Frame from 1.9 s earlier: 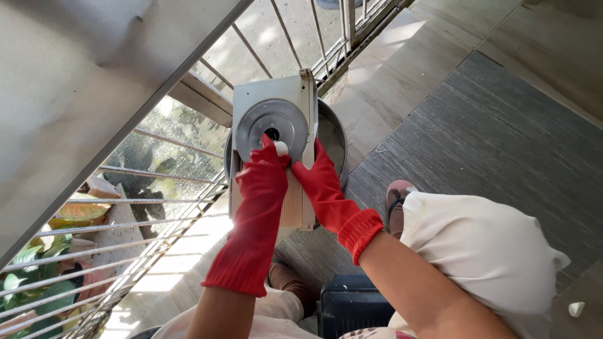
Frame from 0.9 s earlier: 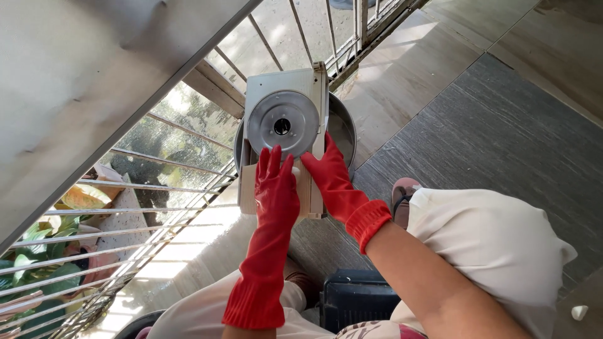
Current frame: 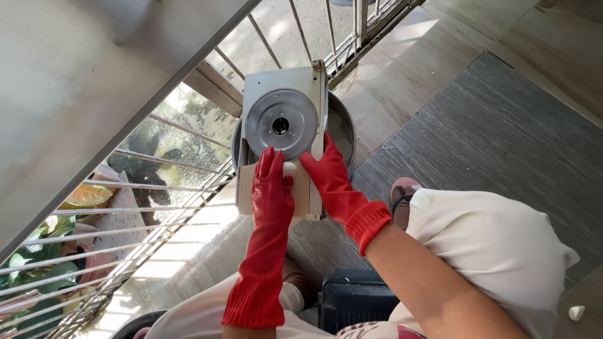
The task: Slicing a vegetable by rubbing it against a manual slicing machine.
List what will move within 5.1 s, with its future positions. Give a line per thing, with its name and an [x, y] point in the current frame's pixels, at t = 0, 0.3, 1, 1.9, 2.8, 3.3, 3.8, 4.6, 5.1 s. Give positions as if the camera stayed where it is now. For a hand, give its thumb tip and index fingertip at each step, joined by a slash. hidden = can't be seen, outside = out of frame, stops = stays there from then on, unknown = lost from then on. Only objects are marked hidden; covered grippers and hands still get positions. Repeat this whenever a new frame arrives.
peeled white vegetable piece: [288, 169] [290, 147] [288, 159] [288, 143] [285, 142] [285, 145] [284, 143] [287, 172] [288, 172]
left hand: [289, 174]/[281, 154] [292, 150]/[283, 131] [291, 165]/[283, 145] [287, 153]/[279, 127] [286, 151]/[274, 128] [289, 152]/[275, 130] [286, 148]/[275, 128] [291, 177]/[279, 157] [293, 180]/[282, 158]

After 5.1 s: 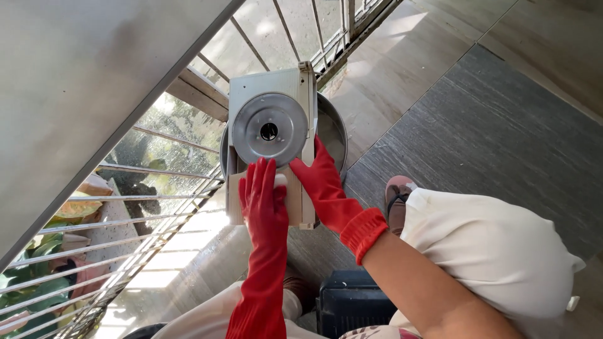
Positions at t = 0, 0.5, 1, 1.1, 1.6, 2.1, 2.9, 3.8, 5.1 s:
peeled white vegetable piece: [279, 180] [279, 176] [277, 174] [276, 179] [277, 183] [277, 181] [275, 149] [279, 170] [278, 155]
left hand: [284, 188]/[272, 166] [284, 184]/[272, 163] [283, 181]/[272, 160] [281, 186]/[271, 165] [283, 189]/[272, 168] [283, 188]/[272, 167] [277, 154]/[267, 132] [282, 175]/[274, 153] [281, 159]/[272, 137]

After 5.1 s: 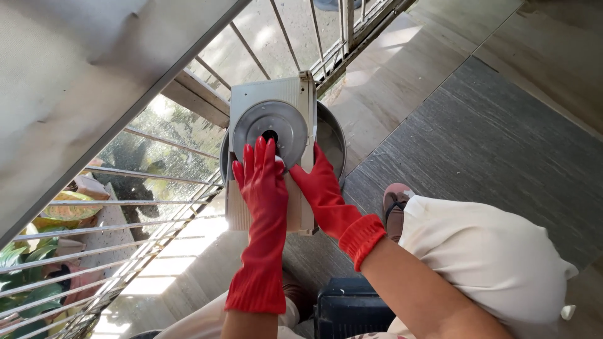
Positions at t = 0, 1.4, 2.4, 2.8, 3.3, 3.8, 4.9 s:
peeled white vegetable piece: [278, 160] hidden hidden hidden [265, 189] hidden hidden
left hand: [280, 164]/[272, 143] [283, 134]/[271, 116] [288, 222]/[278, 193] [287, 229]/[279, 203] [229, 166]/[219, 146] [275, 168]/[263, 147] [279, 168]/[263, 145]
right hand: [287, 159]/[306, 136] [286, 158]/[302, 137] [281, 176]/[304, 151] [276, 201]/[307, 171] [271, 176]/[297, 150] [276, 163]/[303, 136] [275, 159]/[303, 131]

